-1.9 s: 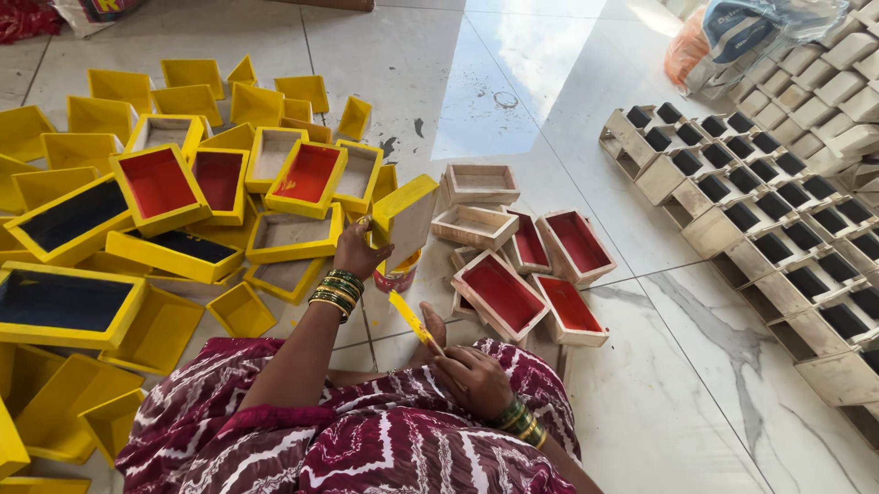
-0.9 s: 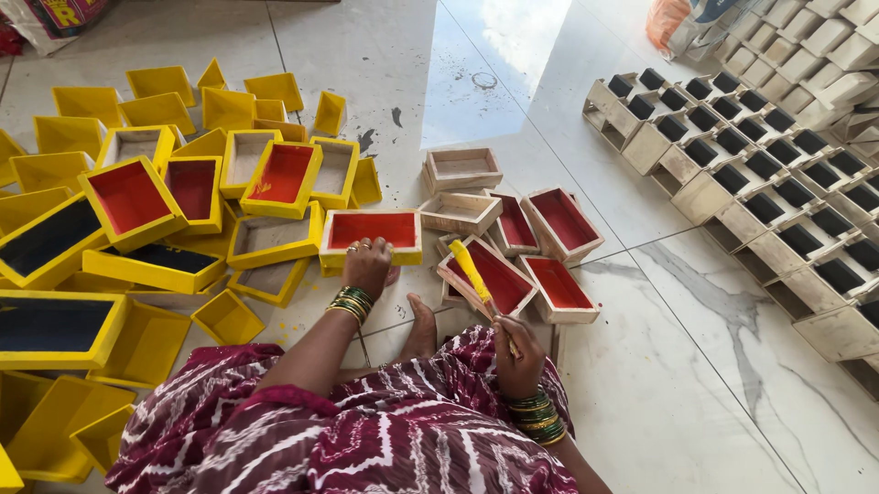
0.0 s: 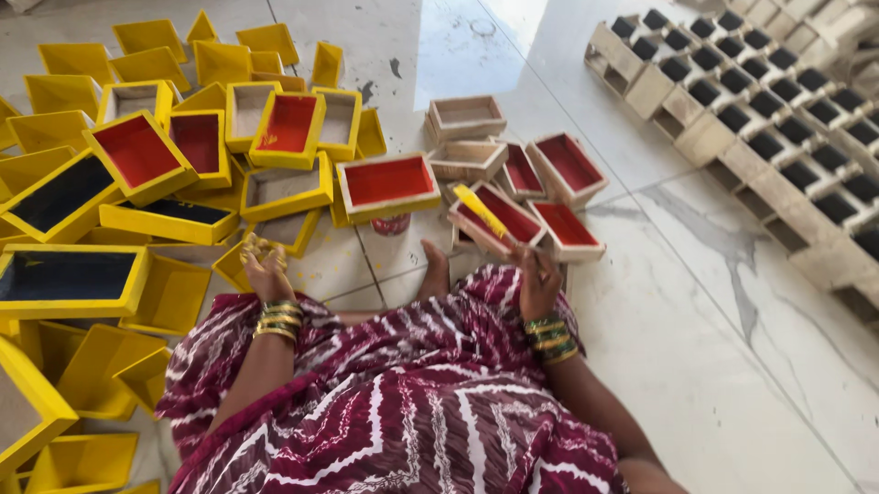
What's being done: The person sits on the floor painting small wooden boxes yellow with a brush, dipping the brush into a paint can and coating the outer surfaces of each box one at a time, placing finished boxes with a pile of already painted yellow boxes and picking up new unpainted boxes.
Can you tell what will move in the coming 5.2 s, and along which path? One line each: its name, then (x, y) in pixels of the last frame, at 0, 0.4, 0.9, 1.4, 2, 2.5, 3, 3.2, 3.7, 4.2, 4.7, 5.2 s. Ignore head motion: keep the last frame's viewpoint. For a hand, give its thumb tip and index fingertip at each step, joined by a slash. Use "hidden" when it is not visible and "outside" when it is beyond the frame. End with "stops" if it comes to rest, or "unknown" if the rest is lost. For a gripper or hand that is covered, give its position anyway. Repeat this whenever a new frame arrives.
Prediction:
yellow-coated paintbrush: (490, 222) (488, 225) (443, 237) (392, 238) (399, 235) (456, 224) (372, 246) (410, 240) (449, 226) (480, 228) (388, 240) (372, 247)
left hand: (282, 239)/(250, 222) (258, 230)/(260, 212) (277, 248)/(284, 243) (296, 248)/(302, 242) (302, 252)/(309, 247) stops
right hand: (530, 252)/(521, 247) (535, 258)/(524, 252) (470, 284)/(464, 270) (427, 293)/(420, 280) (431, 287)/(424, 275) (481, 270)/(476, 259) (414, 289)/(405, 279) (447, 283)/(441, 272) (473, 270)/(468, 260) (504, 268)/(498, 257) (424, 288)/(417, 279) (409, 287)/(402, 273)

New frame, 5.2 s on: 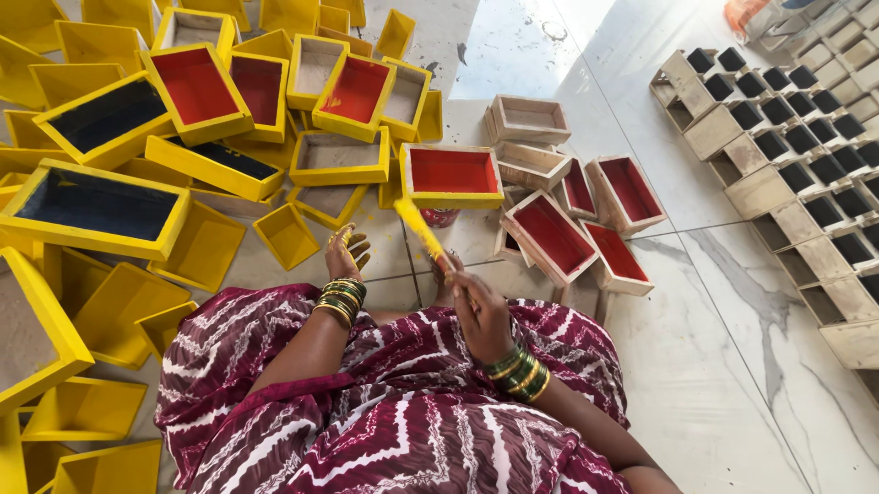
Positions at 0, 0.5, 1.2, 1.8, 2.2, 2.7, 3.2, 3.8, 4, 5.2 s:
yellow-coated paintbrush: (427, 239) (434, 239) (443, 222) (436, 221) (435, 221) (531, 223) (482, 229) (516, 170) (514, 180) (518, 194)
right hand: (458, 288)/(452, 272) (460, 273)/(454, 262) (474, 269)/(467, 256) (457, 270)/(452, 254) (453, 267)/(449, 253) (540, 256)/(539, 246) (505, 271)/(499, 259) (533, 198)/(532, 190) (529, 203)/(527, 198) (536, 211)/(533, 208)

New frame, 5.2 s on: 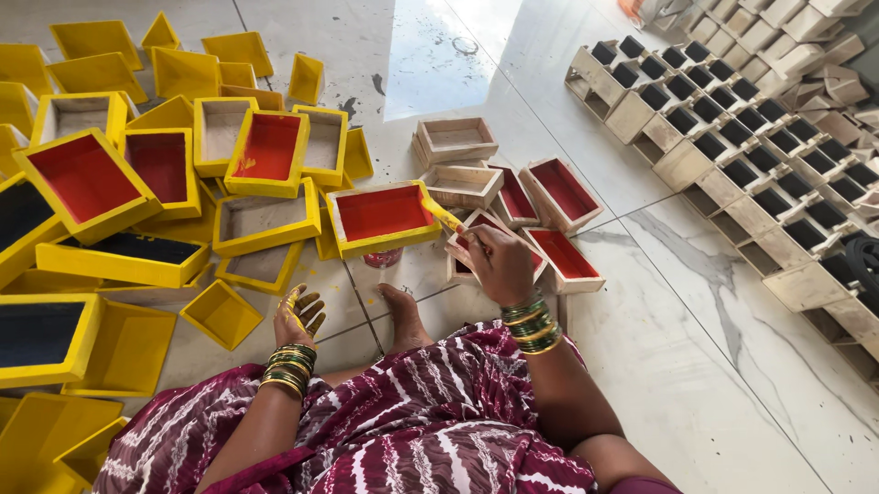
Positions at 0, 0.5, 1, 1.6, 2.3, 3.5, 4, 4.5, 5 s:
yellow-coated paintbrush: (450, 222) (453, 220) (455, 210) (465, 213) (464, 208) (460, 256) (464, 250) (436, 269) (462, 264)
right hand: (471, 236)/(468, 232) (472, 229)/(470, 229) (492, 214)/(482, 213) (500, 208)/(488, 212) (512, 207)/(501, 211) (525, 262)/(512, 266) (534, 259)/(520, 263) (489, 277)/(478, 280) (516, 281)/(506, 284)

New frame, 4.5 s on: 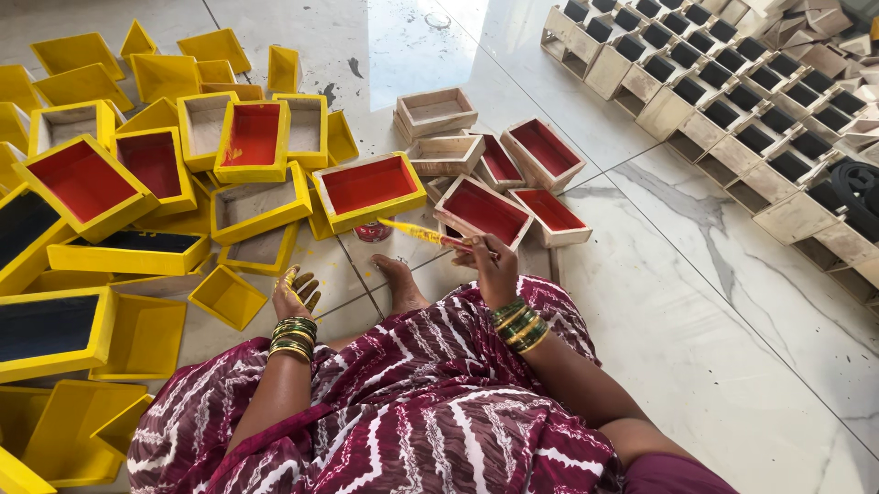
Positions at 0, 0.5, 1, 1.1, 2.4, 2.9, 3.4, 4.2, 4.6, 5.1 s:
yellow-coated paintbrush: (427, 236) (452, 230) (470, 215) (487, 214) (409, 176) (402, 183) (387, 189) (411, 175) (382, 188) (358, 196)
left hand: (289, 262)/(297, 257) (291, 260)/(299, 255) (290, 261)/(300, 255) (292, 260)/(301, 254) (310, 266)/(318, 260) stops
right hand: (478, 239)/(469, 243) (505, 240)/(496, 244) (521, 226)/(512, 226) (533, 228)/(521, 230) (426, 198)/(426, 193) (429, 209)/(428, 206) (421, 214)/(419, 210) (427, 208)/(428, 203) (408, 222)/(407, 215) (391, 236)/(391, 227)

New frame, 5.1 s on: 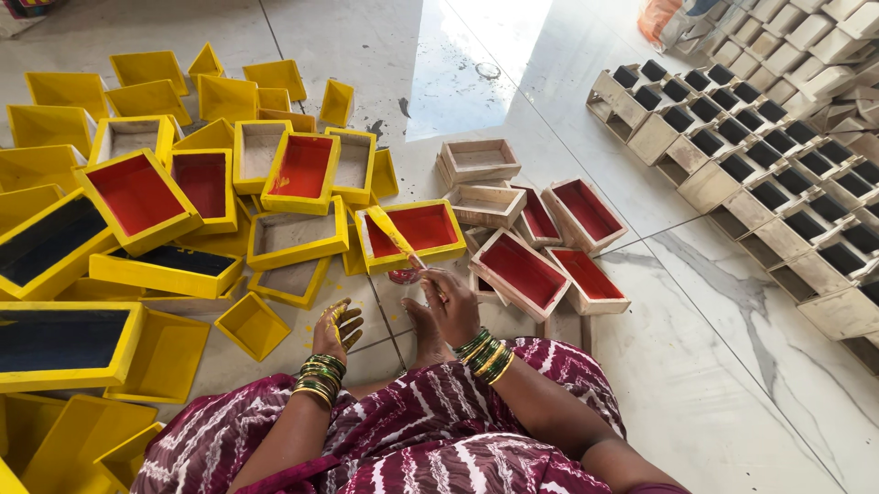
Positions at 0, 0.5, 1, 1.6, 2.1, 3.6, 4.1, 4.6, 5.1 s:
yellow-coated paintbrush: (398, 240) (405, 238) (471, 231) (400, 235) (392, 234) (389, 215) (391, 226) (393, 235) (396, 241)
right hand: (426, 284)/(426, 274) (424, 286)/(425, 274) (487, 265)/(485, 259) (422, 272)/(420, 263) (414, 261)/(413, 255) (416, 205)/(418, 220) (416, 210)/(418, 224) (425, 217)/(425, 237) (429, 221)/(426, 240)

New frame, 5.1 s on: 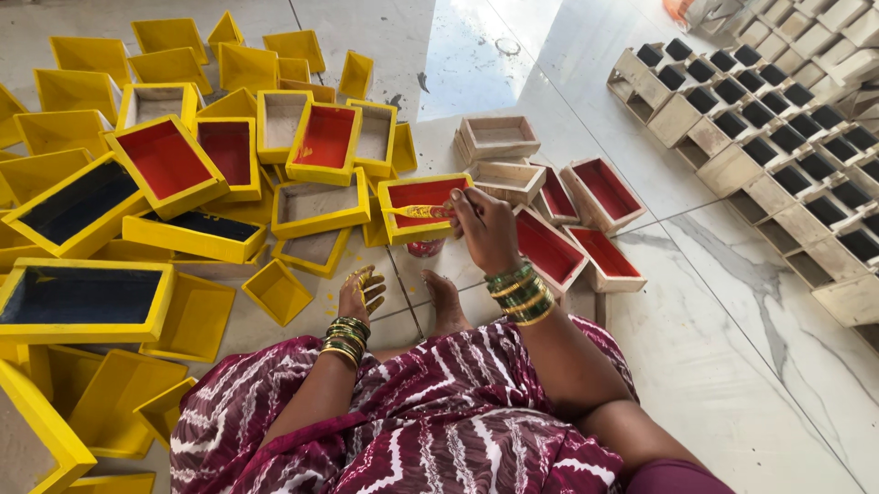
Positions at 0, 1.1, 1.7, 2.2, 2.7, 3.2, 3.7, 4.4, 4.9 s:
yellow-coated paintbrush: (420, 211) (433, 204) (430, 222) (435, 190) (434, 192) (435, 211) (428, 236) (505, 240) (420, 263)
right hand: (454, 192)/(449, 211) (493, 177)/(482, 192) (484, 187)/(473, 204) (485, 179)/(476, 193) (475, 180)/(468, 193) (479, 179)/(472, 199) (465, 215)/(465, 235) (525, 256)/(527, 263) (476, 277)/(467, 287)

